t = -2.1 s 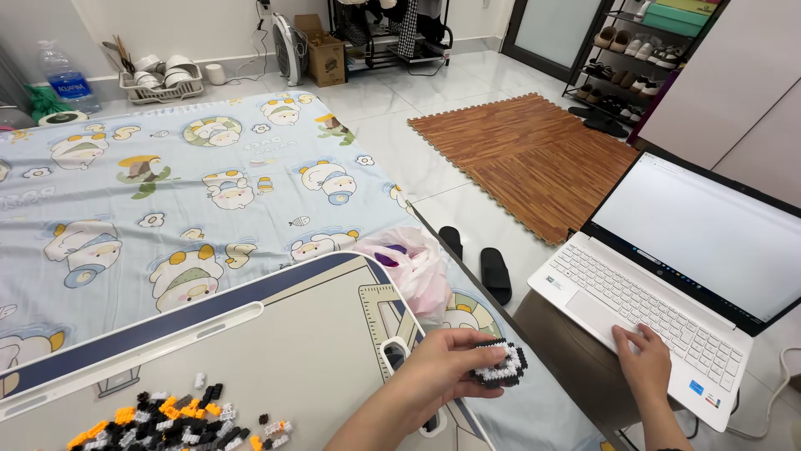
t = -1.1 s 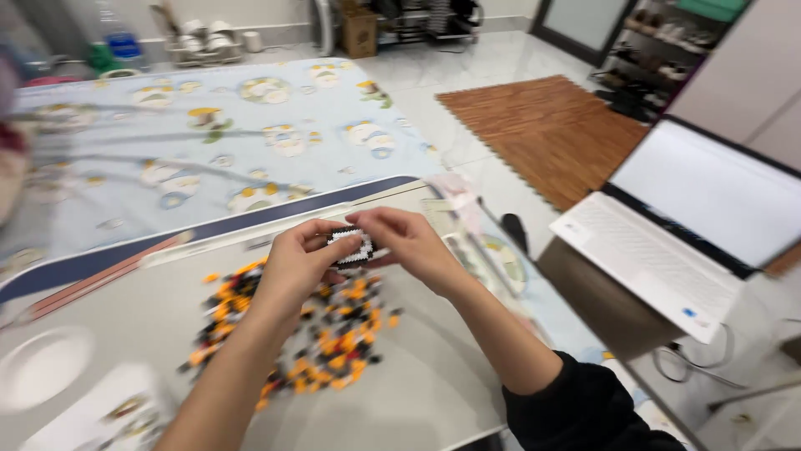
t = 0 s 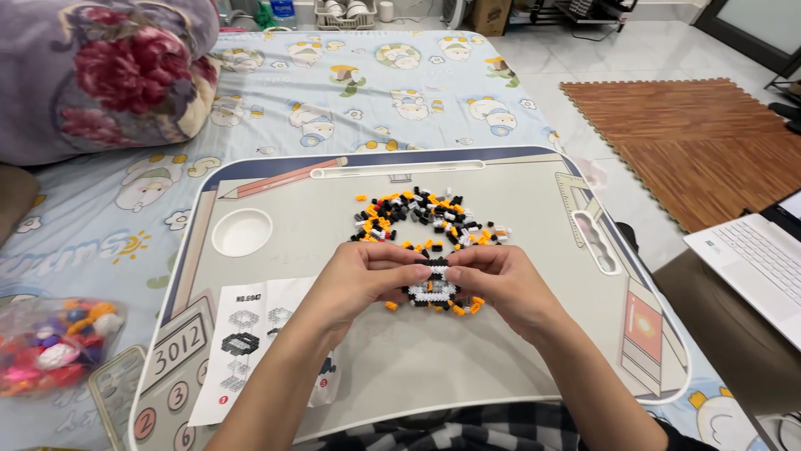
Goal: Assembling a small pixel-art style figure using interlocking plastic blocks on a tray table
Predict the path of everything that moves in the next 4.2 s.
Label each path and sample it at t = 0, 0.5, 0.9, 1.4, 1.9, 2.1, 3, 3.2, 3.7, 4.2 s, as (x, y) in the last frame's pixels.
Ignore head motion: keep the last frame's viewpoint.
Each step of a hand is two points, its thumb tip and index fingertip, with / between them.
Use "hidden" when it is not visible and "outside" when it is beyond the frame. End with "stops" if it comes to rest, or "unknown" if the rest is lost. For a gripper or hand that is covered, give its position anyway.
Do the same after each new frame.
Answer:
black ring-shaped block assembly: (432, 283) (435, 297) (443, 299) (454, 302) (453, 302) (444, 294) (444, 300) (446, 303) (440, 303) (448, 286)
left hand: (426, 276)/(421, 262) (427, 285)/(427, 278) (436, 314)/(436, 289) (444, 323)/(442, 296) (438, 312)/(443, 284) (419, 285)/(433, 279) (416, 288)/(433, 285) (429, 305)/(444, 285) (434, 307)/(434, 305) (451, 297)/(452, 300)
right hand: (451, 275)/(444, 268) (455, 287)/(447, 281) (456, 301)/(451, 287) (462, 311)/(461, 292) (470, 297)/(467, 271) (463, 294)/(459, 268) (460, 321)/(458, 278) (466, 307)/(466, 286) (453, 301)/(455, 297) (469, 289)/(460, 291)

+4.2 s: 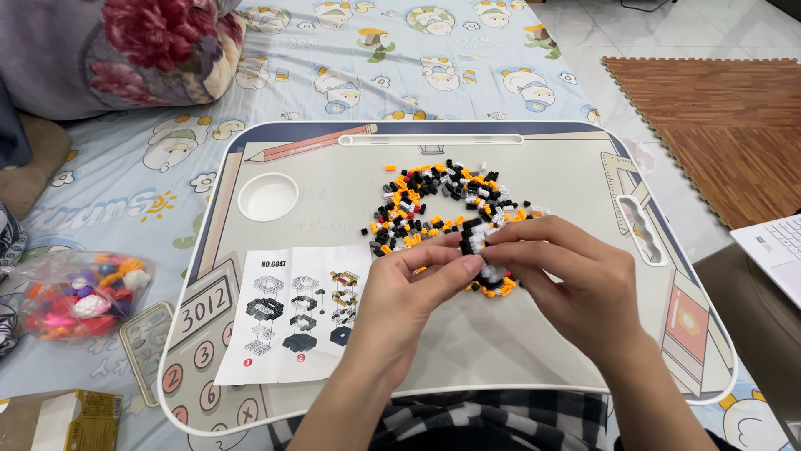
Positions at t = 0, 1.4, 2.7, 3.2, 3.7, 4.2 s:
black ring-shaped block assembly: (477, 251) (480, 243) (474, 252) (466, 275) (457, 275) (475, 280)
left hand: (481, 262)/(480, 266) (464, 261)/(472, 262) (455, 251)/(452, 237) (467, 259)/(468, 240) (435, 249)/(481, 241) (496, 303)/(488, 235)
right hand: (501, 254)/(491, 257) (489, 270)/(490, 220) (513, 247)/(483, 235) (484, 270)/(473, 252) (608, 229)/(602, 222) (560, 253)/(550, 236)

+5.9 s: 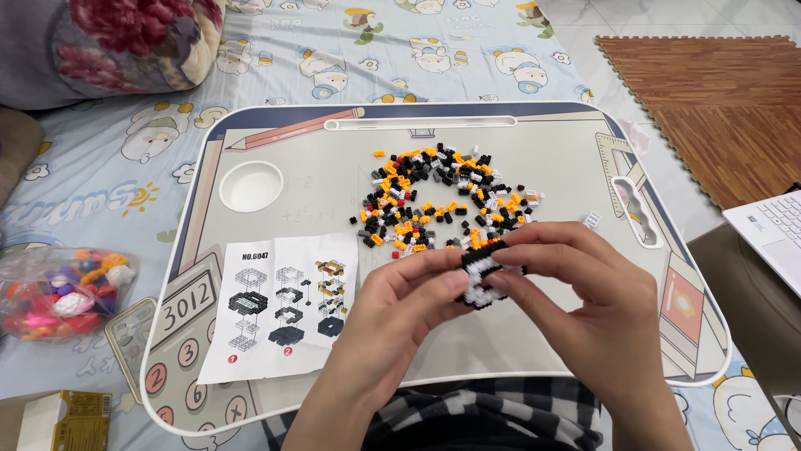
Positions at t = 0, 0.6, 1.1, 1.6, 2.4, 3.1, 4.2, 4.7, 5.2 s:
black ring-shaped block assembly: (487, 276) (487, 284) (485, 267) (485, 246) (477, 243) (483, 247) (488, 235) (485, 237) (469, 240)
left hand: (461, 278)/(467, 258) (469, 280)/(472, 276) (470, 264)/(481, 263) (462, 270)/(475, 257) (463, 266)/(466, 255) (481, 285)/(474, 281) (475, 274)/(477, 251) (476, 273)/(473, 256) (461, 263)/(458, 252)
right hand: (495, 275)/(498, 261) (489, 279)/(488, 255) (495, 256)/(500, 258) (492, 282)/(486, 260) (484, 280)/(481, 250) (494, 275)/(496, 261) (493, 264)/(496, 248) (490, 268)/(492, 254) (483, 264)/(484, 253)

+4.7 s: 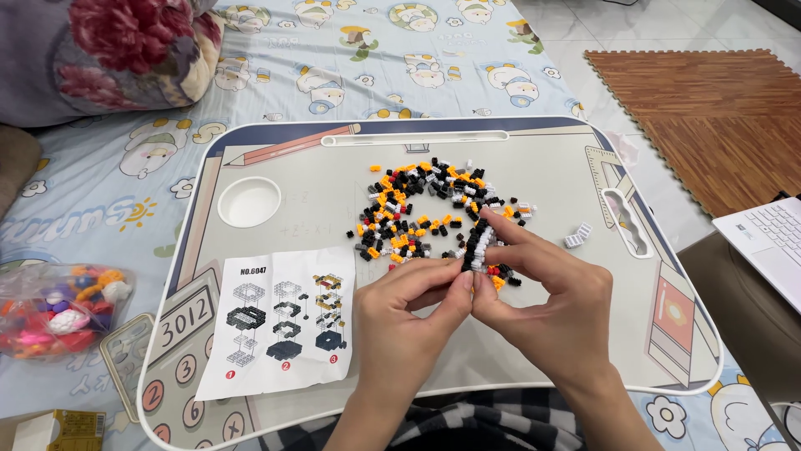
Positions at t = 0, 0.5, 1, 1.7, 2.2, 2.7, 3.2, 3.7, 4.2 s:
black ring-shaped block assembly: (476, 246) (461, 249) (454, 263) (446, 253) (447, 257) (429, 258) (445, 263) (452, 288) (455, 287)
curved white block section: hidden hidden hidden (457, 255) (468, 261) (484, 333) stops
left hand: (468, 281)/(465, 264) (454, 271)/(451, 261) (433, 257)/(445, 259) (445, 273)/(441, 236) (435, 271)/(430, 234) (406, 278)/(404, 241) (439, 289)/(424, 271) (455, 297)/(459, 269) (460, 294)/(461, 265)
right hand: (482, 276)/(483, 262) (475, 272)/(476, 261) (468, 287)/(464, 270) (463, 277)/(467, 268) (477, 270)/(482, 261) (488, 265)/(492, 254) (457, 272)/(464, 286) (465, 294)/(464, 291) (471, 290)/(472, 288)

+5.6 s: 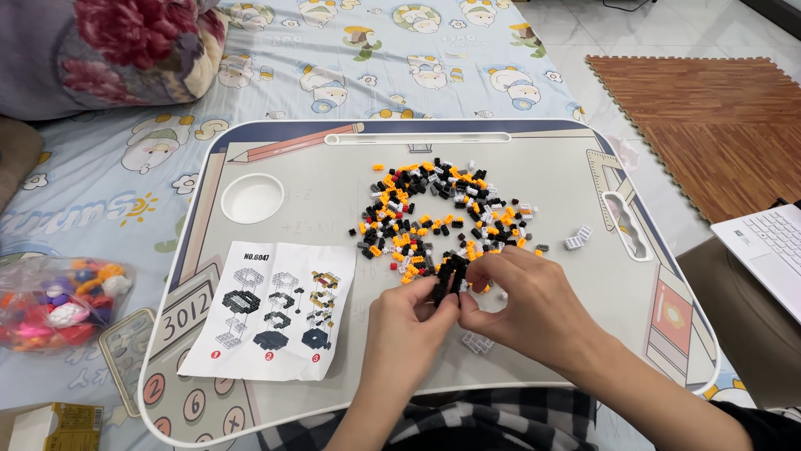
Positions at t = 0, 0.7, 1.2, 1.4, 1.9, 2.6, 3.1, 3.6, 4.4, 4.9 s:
black ring-shaped block assembly: (449, 278) (428, 280) (432, 310) (426, 334) stops
curved white block section: (477, 341) (477, 341) (477, 341) (477, 341) (477, 341) (477, 341) (477, 341) (477, 341) (482, 341) (471, 310)
left hand: (454, 300)/(438, 322) (431, 297)/(429, 270) (489, 341)/(482, 303) outside outside outside outside outside (495, 367)/(482, 322) (472, 314)/(472, 305)
right hand: (466, 294)/(475, 284) (534, 276)/(529, 267) (677, 438)/(650, 410) (642, 443)/(616, 418) (615, 440)/(594, 442) outside outside (621, 396)/(602, 377) (501, 320)/(485, 304) (507, 332)/(497, 317)

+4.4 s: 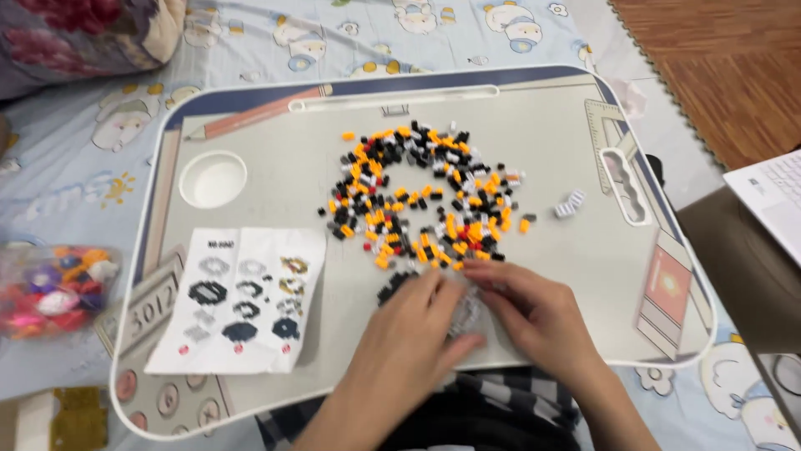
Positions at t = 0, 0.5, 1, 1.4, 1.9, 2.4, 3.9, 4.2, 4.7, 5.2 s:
curved white block section: (466, 313) (453, 282) (448, 296) (455, 290) (455, 290) (453, 287) (445, 267) stops
left hand: (476, 344)/(462, 297) (447, 290)/(449, 279) (445, 290)/(451, 276) (439, 326)/(440, 288) (435, 317)/(435, 288) (438, 304)/(438, 275) (412, 291)/(416, 262) stops
right hand: (483, 293)/(465, 276) (487, 307)/(477, 292) (468, 298)/(461, 300) (471, 302)/(466, 299) (469, 306)/(465, 303) (471, 298)/(465, 294) (473, 278)/(475, 253) (483, 280)/(482, 256) (469, 287)/(465, 266) (466, 292)/(459, 279)

